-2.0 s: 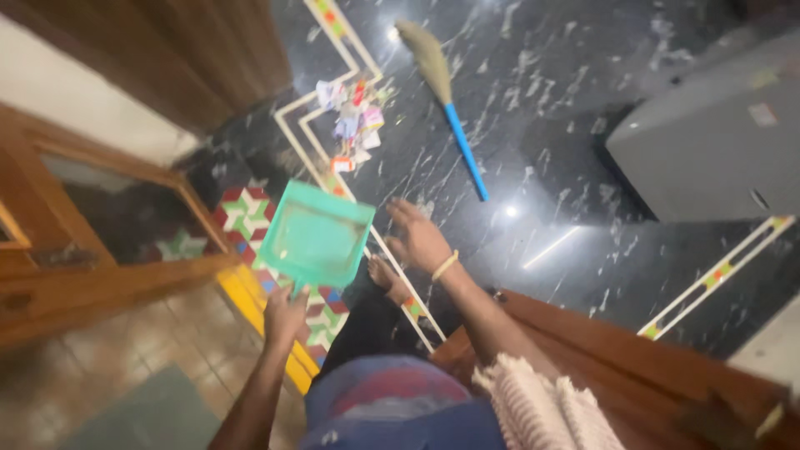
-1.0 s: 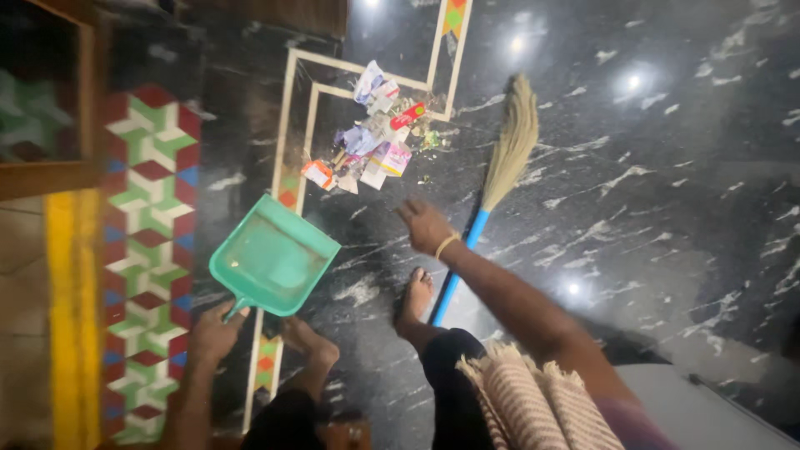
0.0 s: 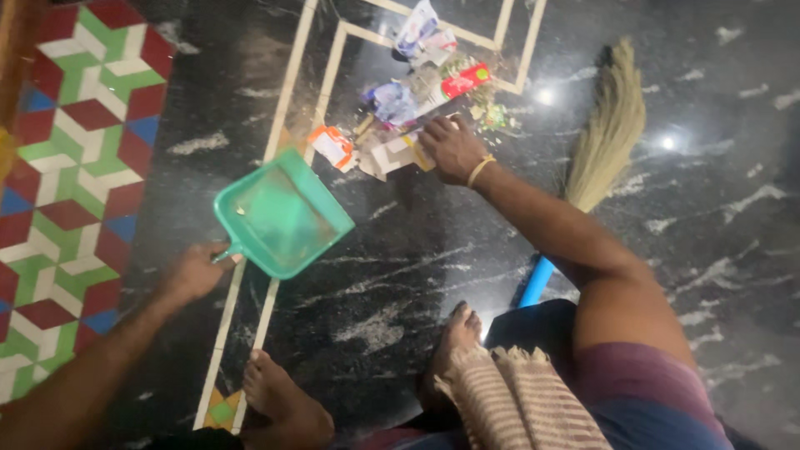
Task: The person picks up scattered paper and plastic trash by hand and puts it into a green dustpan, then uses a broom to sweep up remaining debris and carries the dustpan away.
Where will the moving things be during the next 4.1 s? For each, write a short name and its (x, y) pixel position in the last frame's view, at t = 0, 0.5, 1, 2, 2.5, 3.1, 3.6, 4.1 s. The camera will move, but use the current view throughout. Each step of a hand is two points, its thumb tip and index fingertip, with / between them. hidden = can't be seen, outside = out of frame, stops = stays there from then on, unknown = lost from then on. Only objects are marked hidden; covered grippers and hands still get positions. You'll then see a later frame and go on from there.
green dustpan: (282, 216) (303, 194) (301, 183) (303, 179) (284, 194) (287, 194) (294, 178) (296, 177)
flattened pink and white carton: (406, 151) (417, 173) stops
orange and white packet: (332, 146) (332, 146) (332, 146) (332, 146) (350, 143) (370, 140) (326, 133) (313, 199)
crumpled pale blue wrapper: (391, 103) (391, 103) (385, 103) (308, 180) (267, 203) (272, 199) (280, 182) (282, 193)
long wooden stick: (364, 125) (364, 125) (364, 125) (317, 148) (293, 160) (290, 141) (299, 132) (300, 131)
short wooden stick: hidden (370, 130) (370, 130) (319, 158) (293, 172) (294, 173) (297, 163) (299, 152)
left hand: (241, 256)/(234, 243) (262, 231)/(252, 223) (256, 222)/(251, 221) (276, 221)/(269, 217) (249, 244)/(247, 245) (255, 238)/(248, 233) (263, 225)/(258, 222) (272, 217)/(264, 214)
right hand: (437, 160)/(422, 132) (450, 103)/(435, 62) (418, 93)/(406, 72) (334, 166)/(322, 157) (308, 129)/(279, 112) (372, 128)/(353, 113) (344, 130)/(346, 116) (315, 192)/(321, 189)

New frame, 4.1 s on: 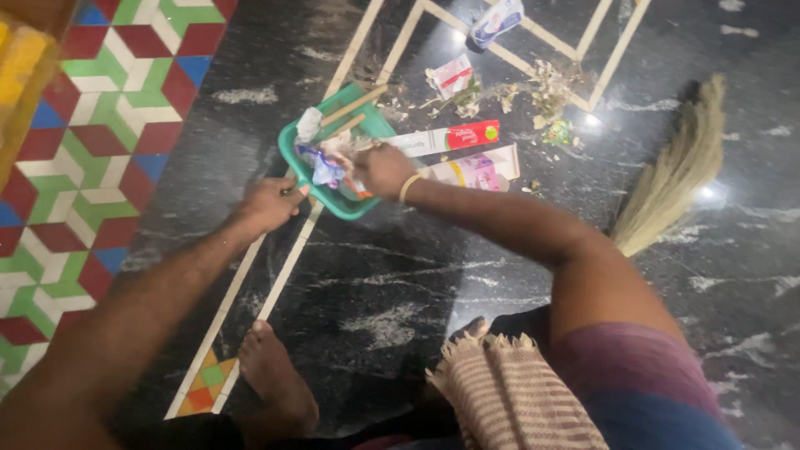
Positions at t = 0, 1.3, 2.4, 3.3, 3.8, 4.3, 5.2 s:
green dustpan: (340, 151) (330, 147) (336, 157) (336, 157) (336, 157) (336, 157) (319, 150)
red and white toothpaste box: (444, 139) (447, 147) (381, 173) (332, 198) (316, 208) (315, 213) (297, 201)
orange and white packet: (355, 179) (351, 173) (342, 185) (342, 185) (342, 185) (342, 185) (325, 163)
crumpled pale blue wrapper: (324, 165) (313, 162) hidden (321, 184) hidden hidden (295, 153)
long wooden stick: (354, 105) (354, 128) hidden hidden hidden hidden hidden
short wooden stick: (348, 126) (362, 174) hidden hidden hidden hidden hidden
left hand: (307, 188)/(299, 183) (292, 185)/(288, 192) (337, 157)/(338, 109) (322, 144)/(317, 132) (315, 148)/(315, 136) (320, 172)/(319, 169) (312, 175)/(294, 167)
right hand: (356, 172)/(362, 170) (373, 162)/(363, 145) (406, 117)/(386, 115) (377, 138)/(371, 130) (344, 182)/(332, 173) (350, 204)/(333, 193) (343, 218)/(322, 189)

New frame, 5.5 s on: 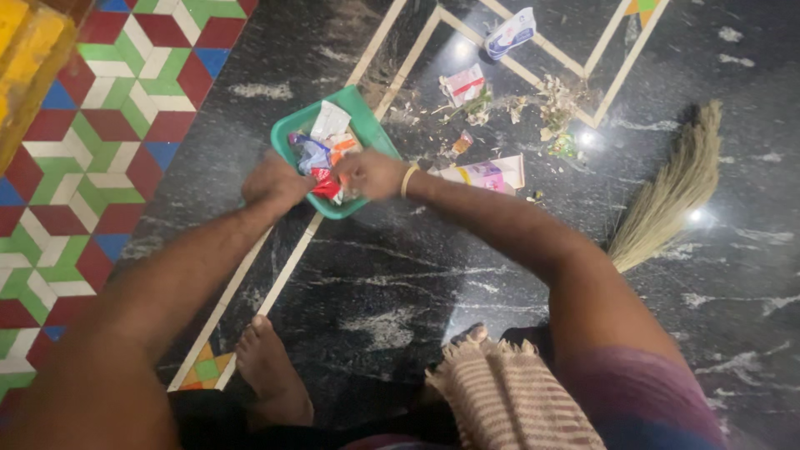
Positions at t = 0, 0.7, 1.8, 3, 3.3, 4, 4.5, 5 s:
green dustpan: (335, 151) (342, 143) (344, 146) (354, 159) (353, 159) (356, 158) stops
red and white toothpaste box: (325, 185) (326, 176) (327, 180) (345, 189) (346, 190) (345, 191) (344, 193) (340, 198)
orange and white packet: (345, 149) (372, 142) (384, 141) (390, 173) (374, 180) hidden hidden hidden
crumpled pale blue wrapper: (310, 153) (312, 148) (312, 151) (328, 159) stops
white and blue pouch: (510, 34) (510, 34) (469, 84) (409, 142) (370, 145) (344, 151) hidden hidden
small white packet with red stripe: (464, 85) (464, 85) (457, 105) (403, 138) (370, 152) (350, 161) stops
left hand: (317, 184)/(287, 162) (317, 177)/(292, 159) (317, 180)/(284, 169) (335, 188)/(294, 162) (338, 187)/(295, 165) (334, 183)/(294, 166) (337, 179)/(279, 149) (322, 205)/(292, 141)
right hand: (347, 183)/(332, 176) (391, 131)/(380, 117) (469, 126)/(463, 90) (407, 157)/(411, 150) (369, 159)/(373, 157) (356, 172)/(355, 171) (349, 169)/(356, 165) (355, 169)/(366, 158)

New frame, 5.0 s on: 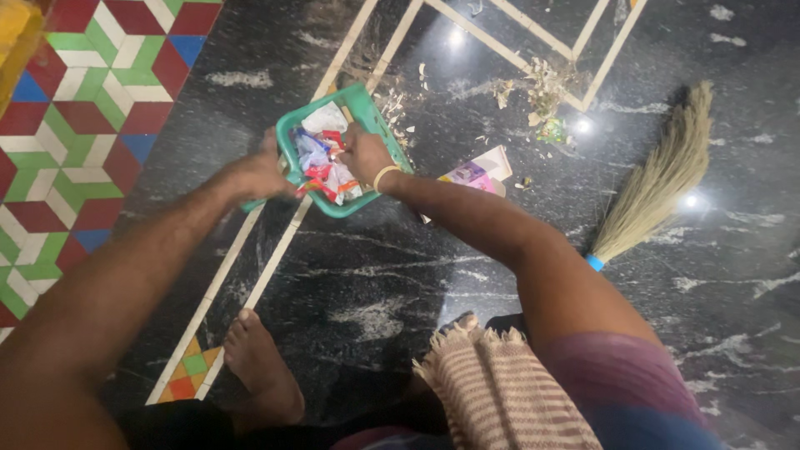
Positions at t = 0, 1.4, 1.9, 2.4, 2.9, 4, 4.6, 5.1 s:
green dustpan: (341, 149) (340, 149) (334, 149) (318, 149) (328, 152) (314, 99) (299, 55) (267, 96)
grass broom with blue handle: (596, 261) (596, 261) (596, 261) (596, 261) (596, 261) (596, 261) (614, 205) (696, 205)
flattened pink and white carton: (472, 177) (456, 196) (353, 141) (328, 143) (310, 147) (295, 116) (277, 68) (248, 104)
red and white toothpaste box: (322, 186) (329, 160) (325, 170) (305, 161) hidden hidden hidden hidden
long wooden stick: hidden (358, 139) (354, 140) (350, 141) (345, 143) (336, 90) (321, 40) (298, 92)
left hand: (304, 193)/(272, 128) (326, 148)/(337, 142) (324, 154)/(311, 130) (282, 147)/(256, 109) (306, 156)/(306, 177) (284, 129)/(280, 114) (270, 82)/(260, 71) (234, 116)/(216, 105)
right hand: (338, 156)/(349, 144) (464, 208)/(449, 170) (352, 152)/(371, 107) (326, 154)/(353, 106) (311, 192)/(314, 175) (593, 274)/(626, 278) (572, 261)/(596, 259) (635, 269)/(662, 268)

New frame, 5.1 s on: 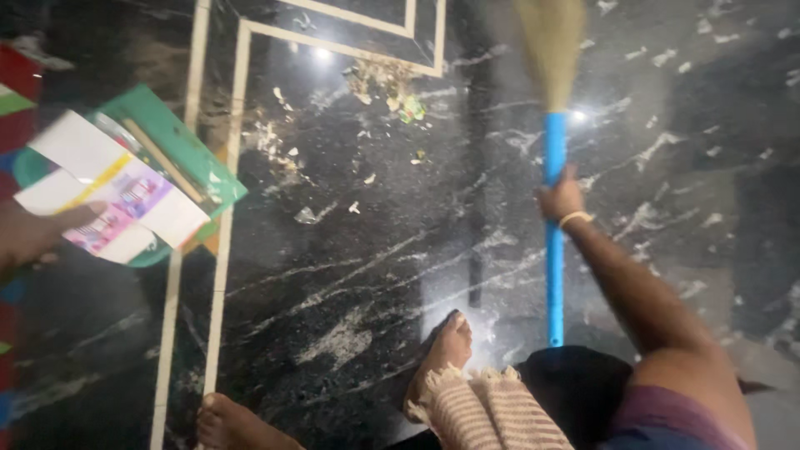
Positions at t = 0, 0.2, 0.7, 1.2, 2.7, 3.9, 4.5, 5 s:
green dustpan: (131, 177) (130, 195) (183, 236) (180, 259) (261, 248) (261, 232) (249, 237) (236, 239)
grass broom with blue handle: (556, 117) (587, 115) outside (536, 79) (414, 254) (467, 239) (416, 283) (419, 234)
flattened pink and white carton: (115, 194) (113, 212) (172, 257) (163, 282) (260, 257) (257, 243) (249, 245) (231, 246)
long wooden stick: (164, 161) (159, 177) (200, 212) (187, 229) (265, 224) (263, 212) (252, 215) (237, 217)
left hand: (102, 211)/(79, 209) (96, 227)/(66, 229) (164, 269)/(144, 291) (158, 297)/(135, 301) (253, 274)/(246, 287) (250, 260)/(245, 270) (240, 265)/(238, 280) (227, 266)/(229, 275)
right hand: (538, 189)/(557, 179) (557, 145)/(570, 136) (480, 41)/(487, 14) (545, 147)/(549, 110) (425, 302)/(434, 263) (491, 288)/(483, 249) (446, 322)/(443, 286) (458, 271)/(448, 230)

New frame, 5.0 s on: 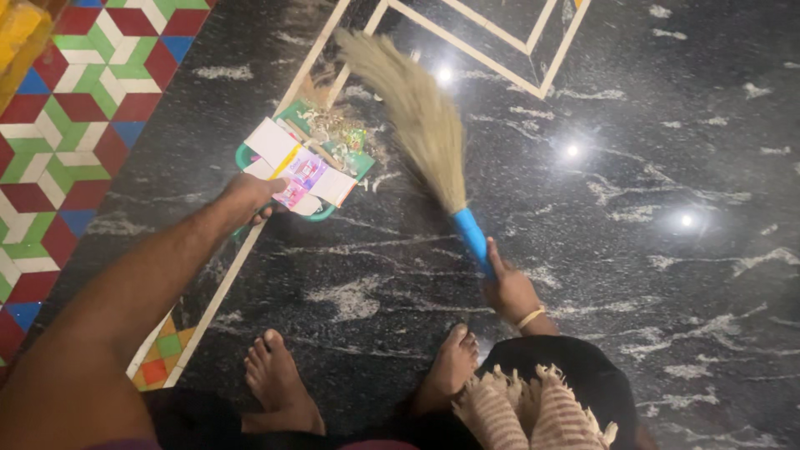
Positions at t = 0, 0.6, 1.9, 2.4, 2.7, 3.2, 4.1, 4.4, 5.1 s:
green dustpan: (304, 162) (286, 172) (254, 30) (264, 39) (288, 88) (229, 89) (133, 97) (165, 92) (238, 92)
grass broom with blue handle: (461, 214) (443, 262) (508, 200) (499, 206) (508, 203) (522, 252) (414, 261) (427, 197) (514, 172)
flattened pink and white carton: (298, 167) (289, 168) (253, 53) (263, 53) (287, 96) (227, 98) (128, 110) (160, 102) (233, 104)
long wooden stick: (312, 145) hidden hidden (262, 8) (298, 70) (235, 66) (136, 67) (165, 63) (242, 69)
left hand: (287, 182)/(285, 191) (278, 183)/(273, 191) (256, 74)/(250, 77) (262, 85)/(257, 77) (272, 118)/(267, 121) (214, 126)/(203, 134) (127, 146)/(121, 157) (159, 132)/(157, 150) (228, 131)/(222, 135)
right hand: (487, 284)/(494, 238) (475, 323)/(477, 281) (513, 274)/(536, 235) (505, 279)/(526, 240) (512, 280)/(534, 240) (534, 314)/(551, 277) (458, 303)/(450, 267) (461, 258)/(467, 216) (511, 232)/(535, 206)

